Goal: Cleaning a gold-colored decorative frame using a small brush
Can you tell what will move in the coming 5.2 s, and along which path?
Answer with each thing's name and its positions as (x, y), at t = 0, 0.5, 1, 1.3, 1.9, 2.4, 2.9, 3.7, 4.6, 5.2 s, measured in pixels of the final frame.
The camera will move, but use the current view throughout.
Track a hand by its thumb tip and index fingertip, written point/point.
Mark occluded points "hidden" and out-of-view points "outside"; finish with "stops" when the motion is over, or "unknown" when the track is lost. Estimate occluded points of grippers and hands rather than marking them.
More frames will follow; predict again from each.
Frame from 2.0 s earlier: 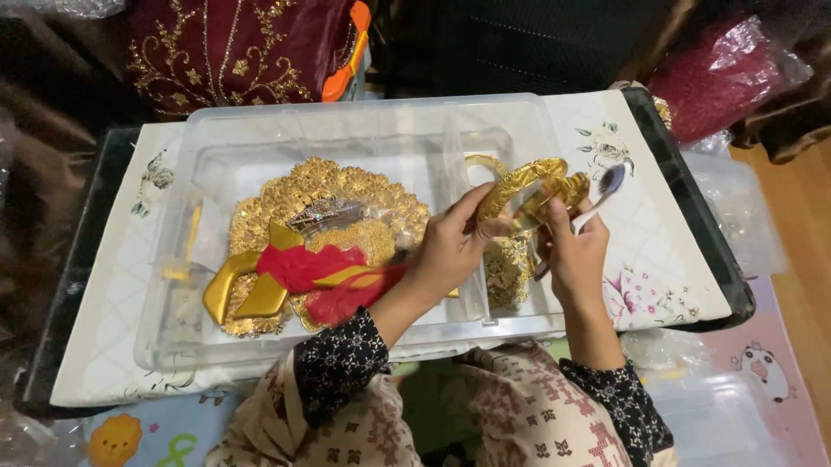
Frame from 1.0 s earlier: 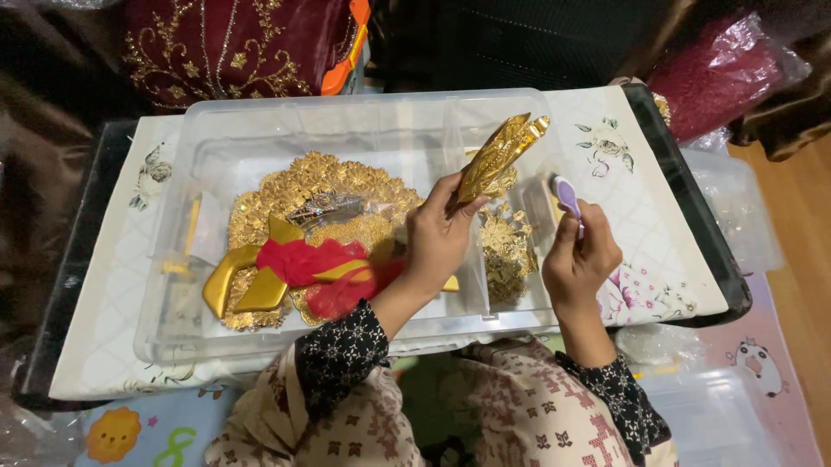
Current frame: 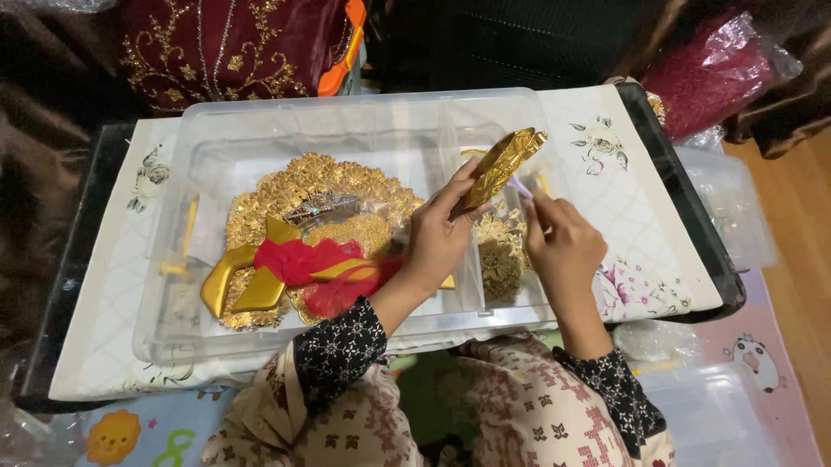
ornate gold ring-shaped frame: (501, 167) (503, 168) (514, 173) (530, 192) (499, 156) (511, 164) (480, 142) (467, 139) (504, 161) (524, 180)
purple and white toothbrush: (536, 206) (517, 218) (585, 213) (579, 213) (590, 202) (553, 202) (541, 206) (545, 204) (542, 195) (512, 209)
left hand: (487, 204)/(483, 181) (490, 203)/(487, 186) (483, 203)/(477, 172) (511, 218)/(504, 180) (485, 202)/(473, 165) (489, 204)/(485, 166) (480, 194)/(475, 173) (460, 181)/(464, 169) (491, 200)/(481, 163) (469, 207)/(499, 187)
right hand: (529, 199)/(530, 190) (500, 219)/(501, 210) (561, 188)/(593, 172) (549, 199)/(548, 196) (591, 207)/(593, 194) (550, 193)/(549, 187) (535, 201)/(531, 195) (541, 201)/(537, 196) (538, 194)/(542, 183) (504, 215)/(509, 234)

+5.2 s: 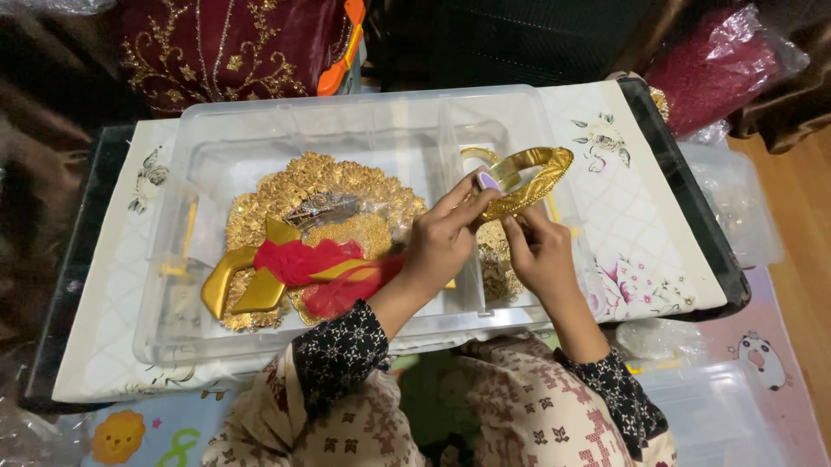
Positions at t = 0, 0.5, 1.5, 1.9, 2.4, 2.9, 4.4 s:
ornate gold ring-shaped frame: (525, 183) (513, 171) (471, 149) (506, 171) (514, 173) (511, 174) (513, 180)
purple and white toothbrush: (512, 211) (586, 215) (569, 226) (535, 211) (535, 214) (539, 212) (531, 227)
left hand: (470, 210)/(500, 190) (490, 207)/(488, 167) (457, 187)/(456, 182) (488, 208)/(482, 177) (495, 213)/(489, 181) (495, 213)/(487, 186) (494, 211)/(494, 195)
right hand: (504, 217)/(509, 236) (560, 202)/(588, 203) (581, 209)/(578, 212) (543, 194)/(540, 216) (543, 196)/(540, 219) (547, 196)/(546, 218) (546, 196)/(539, 188)

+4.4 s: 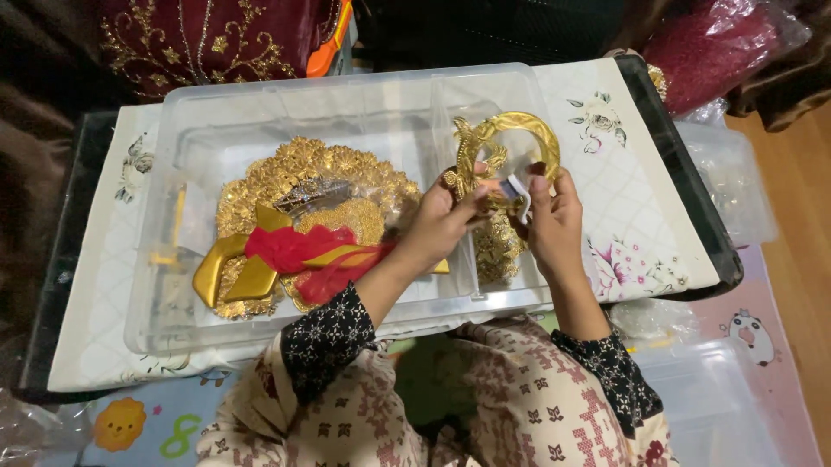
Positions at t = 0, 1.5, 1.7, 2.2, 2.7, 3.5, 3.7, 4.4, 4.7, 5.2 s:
ornate gold ring-shaped frame: (508, 160) (451, 136) (460, 132) (447, 132) (461, 135) (444, 122) (460, 128) (453, 139) (462, 145) (462, 150)
purple and white toothbrush: (527, 208) (538, 203) (498, 200) (527, 188) (549, 171) (536, 195) (544, 183) (512, 201) (547, 178) (528, 201)
left hand: (488, 192)/(489, 176) (426, 152)/(440, 161) (439, 149)/(456, 157) (424, 143)/(447, 152) (436, 146)/(451, 150) (420, 141)/(435, 146) (437, 154)/(451, 159) (428, 148)/(436, 154) (440, 158)/(466, 170) (431, 167)/(472, 180)
right hand: (541, 176)/(534, 168) (530, 203)/(522, 194) (492, 201)/(498, 193) (523, 184)/(515, 188) (547, 177)/(534, 181) (520, 189)/(517, 196) (546, 191)/(527, 185) (501, 197)/(510, 212) (549, 177)/(531, 196) (523, 198)/(514, 211)

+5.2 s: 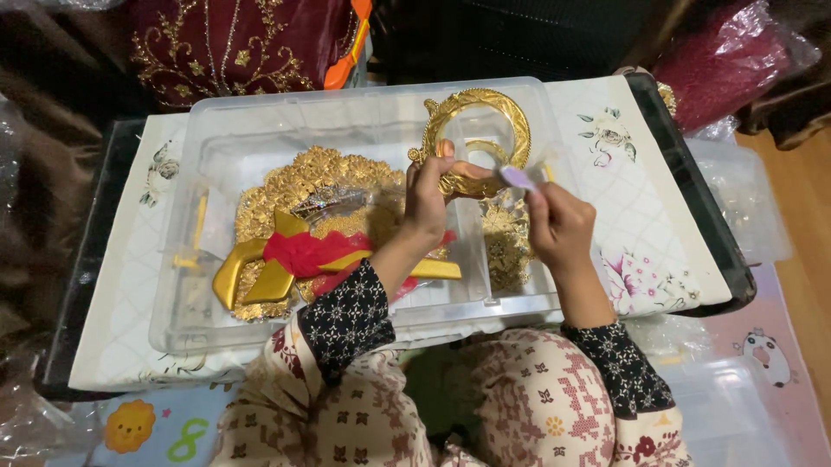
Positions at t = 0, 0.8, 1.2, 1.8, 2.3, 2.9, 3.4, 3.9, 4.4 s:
ornate gold ring-shaped frame: (476, 143) (491, 154) (498, 159) (494, 156) (535, 155) (495, 120) (505, 127) stops
purple and white toothbrush: (539, 192) (568, 193) (579, 193) (605, 200) (594, 182) (615, 187) (567, 203) (558, 200) (585, 188)
left hand: (446, 158)/(485, 172) (451, 163)/(448, 168) (456, 170)/(455, 181) (459, 161)/(469, 174) (516, 180)/(524, 163) (491, 156)/(499, 161) (491, 166)/(494, 168) (490, 165)/(499, 169) (496, 160)/(499, 170)
right hand: (534, 188)/(525, 202) (555, 191)/(552, 196) (576, 191)/(573, 215) (589, 181)/(575, 188) (575, 165)/(550, 176) (579, 197)/(594, 154) (547, 204)/(557, 199) (528, 198)/(545, 197) (572, 180)/(572, 186)

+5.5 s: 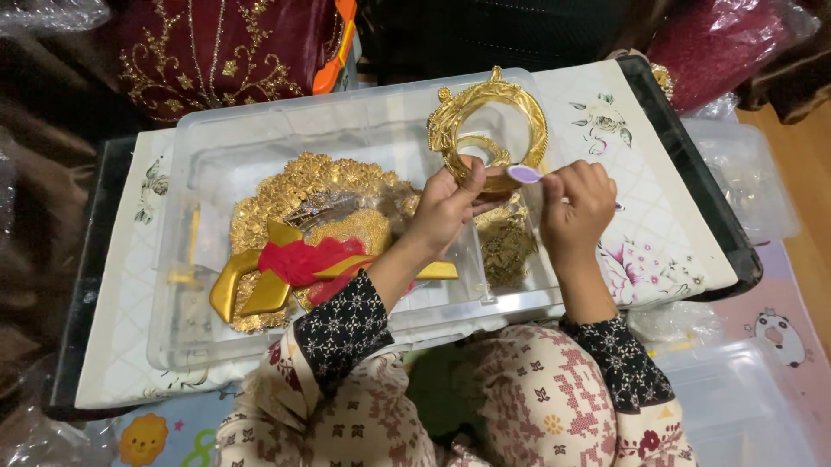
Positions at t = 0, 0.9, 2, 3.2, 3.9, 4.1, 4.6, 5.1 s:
ornate gold ring-shaped frame: (491, 135) (506, 159) (489, 147) (488, 147) (486, 149) (485, 148) (491, 151) (496, 155)
purple and white toothbrush: (556, 185) (549, 207) (550, 198) (561, 188) (561, 189) (542, 199) (556, 194) (550, 194)
left hand: (479, 166)/(485, 170) (506, 201)/(490, 184) (480, 170)/(462, 171) (480, 169)/(462, 172) (476, 175)/(458, 175) (474, 173)/(455, 175) (480, 174)/(462, 176) (482, 179)/(468, 180)
right hand: (543, 174)/(550, 191) (509, 196)/(540, 183) (533, 185)/(548, 205) (546, 178)/(552, 193) (546, 178)/(550, 197) (523, 190)/(533, 201) (553, 182)/(542, 200) (551, 191)/(540, 198)

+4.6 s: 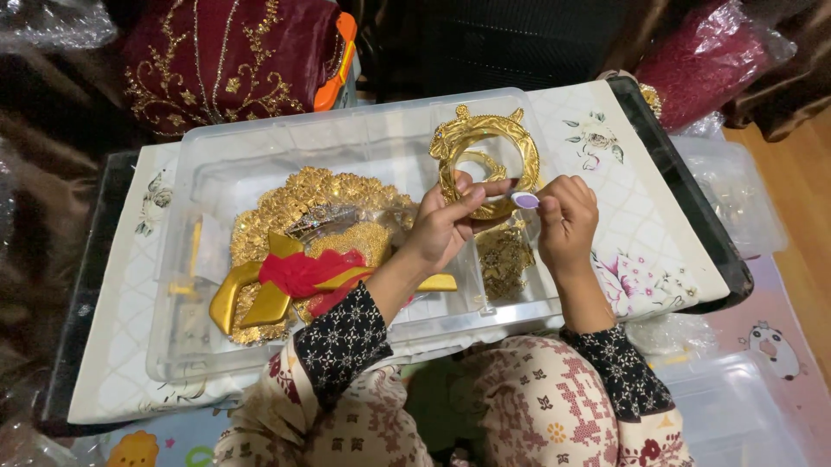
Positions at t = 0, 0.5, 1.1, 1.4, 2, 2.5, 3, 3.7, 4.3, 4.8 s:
ornate gold ring-shaped frame: (487, 165) (492, 169) (481, 156) (470, 154) (459, 166) (454, 158) (455, 159) (454, 160) (460, 171) (449, 172)
purple and white toothbrush: (551, 206) (545, 206) (537, 194) (542, 211) (517, 202) (519, 199) (522, 199) (531, 198) (541, 198) (525, 200)
left hand: (476, 187)/(459, 189) (479, 192)/(465, 192) (472, 181)/(456, 182) (467, 184)/(451, 181) (453, 192)/(438, 185) (448, 184)/(434, 178) (449, 182)/(436, 173) (447, 187)/(454, 167) (449, 198)/(442, 180) (440, 194)/(429, 182)
right hand: (547, 194)/(537, 212) (545, 203)/(535, 210) (524, 192)/(524, 194) (531, 208)/(519, 211) (506, 200)/(508, 205) (507, 199)/(509, 202) (509, 197)/(513, 202) (518, 193)/(527, 214) (532, 193)/(532, 222) (513, 193)/(527, 223)

